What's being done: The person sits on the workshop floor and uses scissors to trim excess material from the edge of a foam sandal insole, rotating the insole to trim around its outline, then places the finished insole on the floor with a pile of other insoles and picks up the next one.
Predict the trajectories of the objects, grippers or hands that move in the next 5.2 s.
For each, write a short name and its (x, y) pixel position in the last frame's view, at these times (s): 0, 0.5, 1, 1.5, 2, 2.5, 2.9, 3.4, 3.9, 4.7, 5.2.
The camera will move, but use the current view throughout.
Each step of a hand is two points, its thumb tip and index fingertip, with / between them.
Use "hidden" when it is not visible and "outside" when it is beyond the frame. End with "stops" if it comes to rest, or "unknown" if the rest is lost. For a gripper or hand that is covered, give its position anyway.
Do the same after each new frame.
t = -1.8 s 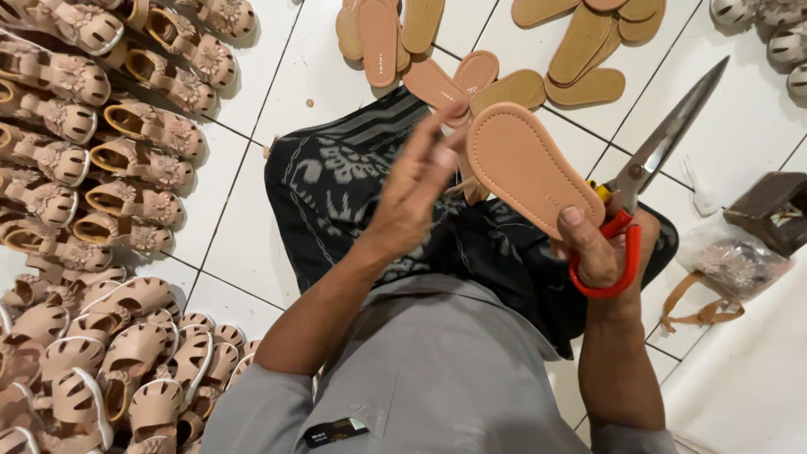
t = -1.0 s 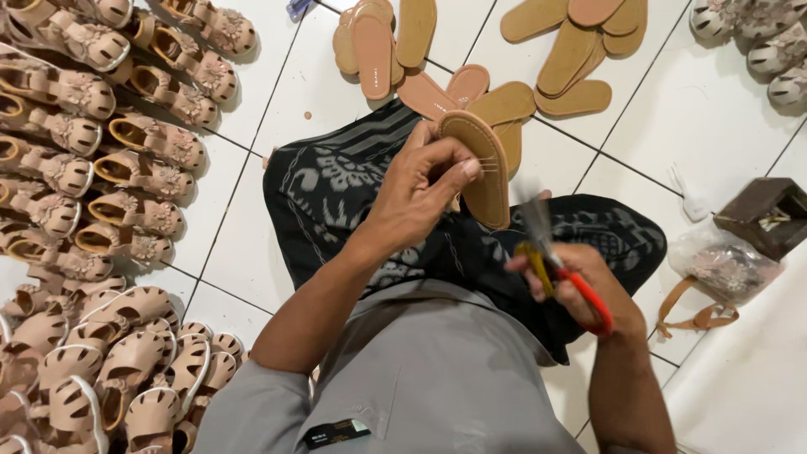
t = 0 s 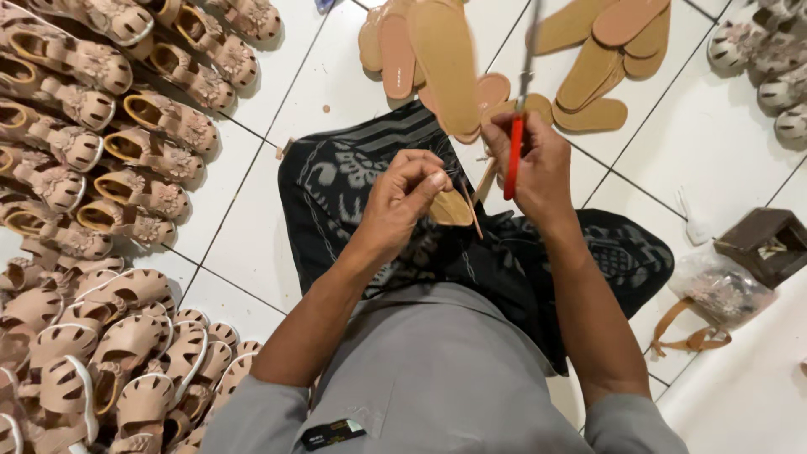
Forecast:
scissors with red and yellow handles: (521, 107) (549, 172) (592, 159) (623, 176) (596, 219) (546, 263) (549, 260) (571, 259) (604, 203) (568, 219) (567, 221)
peach foam insole with tan underside: (445, 69) (439, 47) stops
peach foam insole with tan underside: (454, 208) (463, 206) (488, 205) (500, 163) (473, 137) (461, 132) (463, 137) (467, 146) (484, 185) (495, 240) (496, 241)
left hand: (440, 176)/(447, 189) (431, 141)/(444, 133) (478, 197)/(484, 184) (437, 162)/(456, 168) (437, 144)/(447, 125) (424, 143)/(436, 128) (425, 148)/(436, 131) (429, 158)/(440, 136) (452, 182)/(454, 150) (504, 237)/(484, 228) (502, 239)/(485, 230)
right hand: (486, 129)/(495, 125) (493, 198)/(519, 189) (521, 195)/(554, 173) (543, 196)/(570, 188) (562, 229)/(556, 223) (605, 278)/(522, 304) (608, 274)/(526, 315) (596, 292)/(535, 278) (536, 236)/(532, 222) (521, 243)/(522, 236) (524, 247)/(529, 231)

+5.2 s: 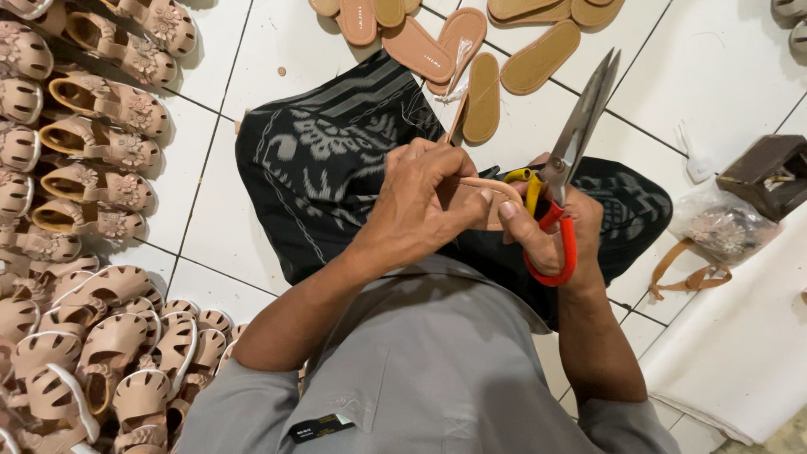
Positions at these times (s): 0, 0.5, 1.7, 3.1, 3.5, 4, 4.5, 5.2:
scissors with red and yellow handles: (555, 173) (552, 169) (513, 230) (520, 226) (558, 202) (566, 149) (547, 190) (523, 227)
peach foam insole with tan underside: (479, 203) (476, 206) (462, 184) (466, 198) (472, 195) (479, 211) (475, 191) (464, 197)
left hand: (484, 201)/(466, 192) (489, 206)/(462, 195) (462, 169)/(453, 168) (463, 165)/(450, 179) (461, 164)/(462, 181) (476, 172)/(488, 182) (466, 181)/(474, 173) (460, 186)/(463, 182)
right hand: (510, 205)/(515, 188) (506, 202)/(506, 196) (545, 262)/(497, 259) (590, 244)/(508, 271) (561, 238)/(522, 229) (515, 183)/(518, 190) (567, 220)/(510, 218) (572, 253)/(508, 264)

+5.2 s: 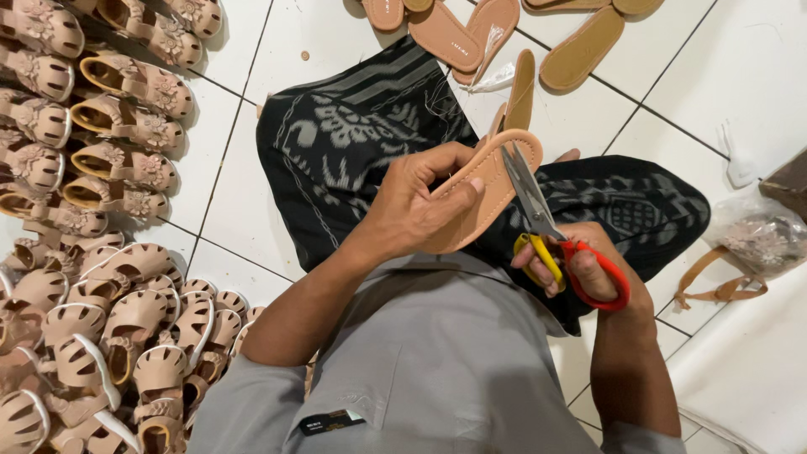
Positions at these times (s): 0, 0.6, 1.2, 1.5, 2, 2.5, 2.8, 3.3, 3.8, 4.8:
scissors with red and yellow handles: (545, 227) (611, 156) (568, 233) (557, 256) (557, 245) (594, 160) (560, 204) (531, 236) (547, 246) (544, 247)
peach foam insole with tan underside: (485, 193) (492, 225) (448, 124) (447, 133) (448, 130) (464, 145) (464, 141) (460, 145) (464, 154) (481, 160)
left hand: (482, 181)/(485, 178) (483, 210)/(493, 208) (441, 145)/(444, 140) (443, 155)/(453, 149) (445, 151)/(456, 140) (457, 159)/(469, 129) (452, 131)/(463, 110) (453, 148)/(461, 106) (451, 154)/(458, 110) (467, 166)/(474, 120)
right hand: (596, 258)/(526, 264) (556, 211)/(553, 198) (615, 250)/(529, 269) (651, 274)/(535, 308) (632, 282)/(546, 295) (528, 204)/(523, 193) (534, 231)/(520, 230) (607, 256)/(505, 294) (624, 262)/(527, 304) (607, 272)/(524, 294)

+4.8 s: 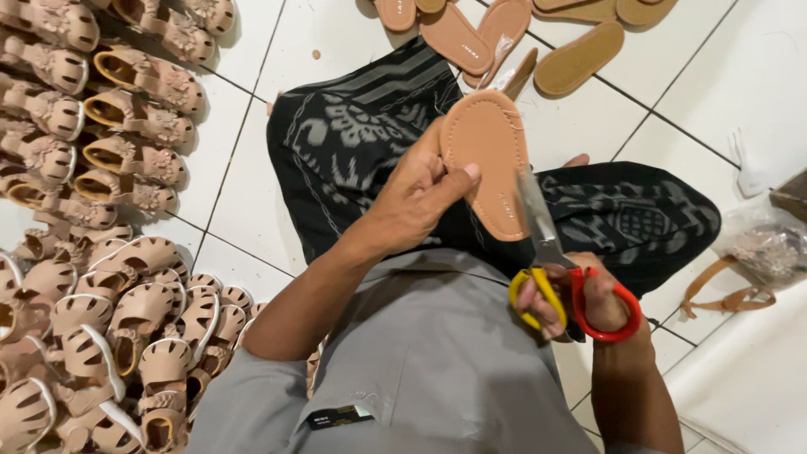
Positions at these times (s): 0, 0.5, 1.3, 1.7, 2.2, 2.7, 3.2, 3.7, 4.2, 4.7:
scissors with red and yellow handles: (550, 252) (519, 245) (522, 255) (520, 255) (521, 258) (518, 256) (584, 224) (603, 207) (601, 194) (604, 205)
peach foam insole with tan underside: (489, 164) (518, 178) (524, 162) (517, 153) (520, 157) (519, 157) (516, 142) (491, 191) (509, 214) (500, 122)
left hand: (475, 169)/(483, 123) (443, 145)/(482, 137) (449, 131)/(487, 124) (441, 128)/(483, 121) (447, 130)/(487, 119) (445, 134)/(482, 122) (436, 124)/(474, 117) (449, 143)/(476, 142) (459, 165)/(479, 184) (473, 141)/(470, 156)
right hand: (613, 279)/(528, 299) (580, 260)/(504, 304) (570, 275)/(505, 305) (582, 275)/(504, 310) (581, 276)/(506, 311) (577, 274)/(503, 307) (598, 262)/(539, 245) (575, 236)/(568, 227) (554, 230)/(552, 213) (616, 254)/(558, 232)

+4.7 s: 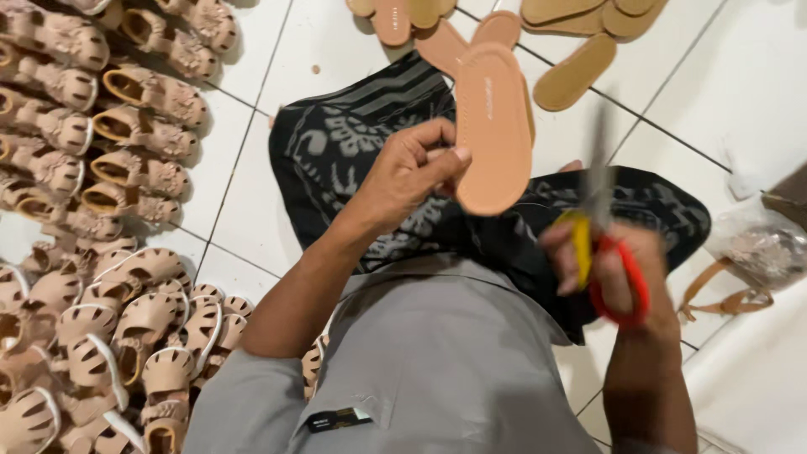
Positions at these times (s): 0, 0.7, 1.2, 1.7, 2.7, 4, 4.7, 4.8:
scissors with red and yellow handles: (595, 208) (522, 252) (521, 250) (513, 250) (509, 252) (604, 157) (594, 184) (586, 181)
peach foam insole with tan underside: (492, 130) (470, 102) (466, 104) (464, 108) (462, 110) (499, 134) (494, 154) (489, 151)
left hand: (466, 149)/(464, 163) (461, 155)/(461, 137) (464, 165)/(461, 138) (464, 168)/(460, 136) (439, 141)/(460, 143) (440, 149)/(462, 145) (398, 93)/(420, 99) (448, 148)/(457, 138)
right hand: (607, 255)/(552, 236) (592, 266)/(506, 311) (592, 265)/(507, 311) (582, 270)/(497, 307) (579, 269)/(496, 307) (549, 189)/(542, 197) (536, 207)/(534, 216) (534, 206)/(531, 214)

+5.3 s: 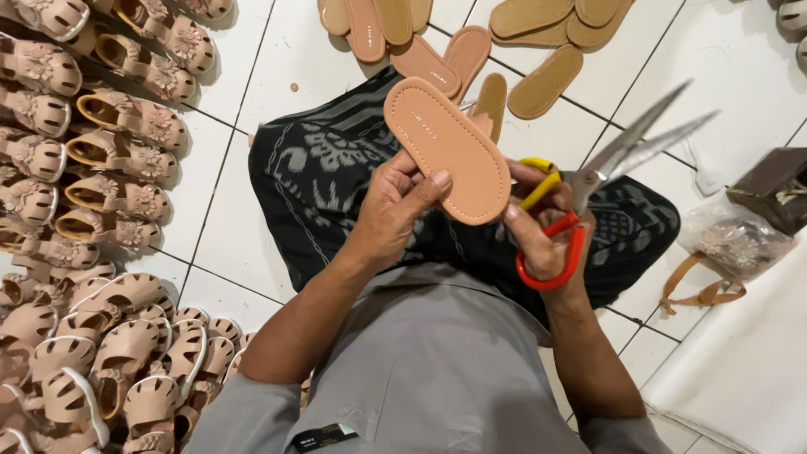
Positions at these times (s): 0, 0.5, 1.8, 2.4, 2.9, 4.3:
scissors with red and yellow handles: (581, 185) (581, 169) (572, 183) (566, 189) (559, 141) (517, 218)
peach foam insole with tan underside: (448, 150) (447, 153) (469, 173) (462, 191) (482, 186) (444, 170)
left hand: (442, 176)/(456, 164) (446, 181)/(457, 164) (399, 138)/(405, 122) (450, 177)/(455, 160) (469, 209)/(473, 177) (420, 147)/(428, 141)
right hand: (513, 209)/(522, 177) (517, 200)/(511, 179) (512, 214)/(514, 201) (516, 207)/(518, 197) (509, 188)/(505, 184) (526, 234)/(484, 240)

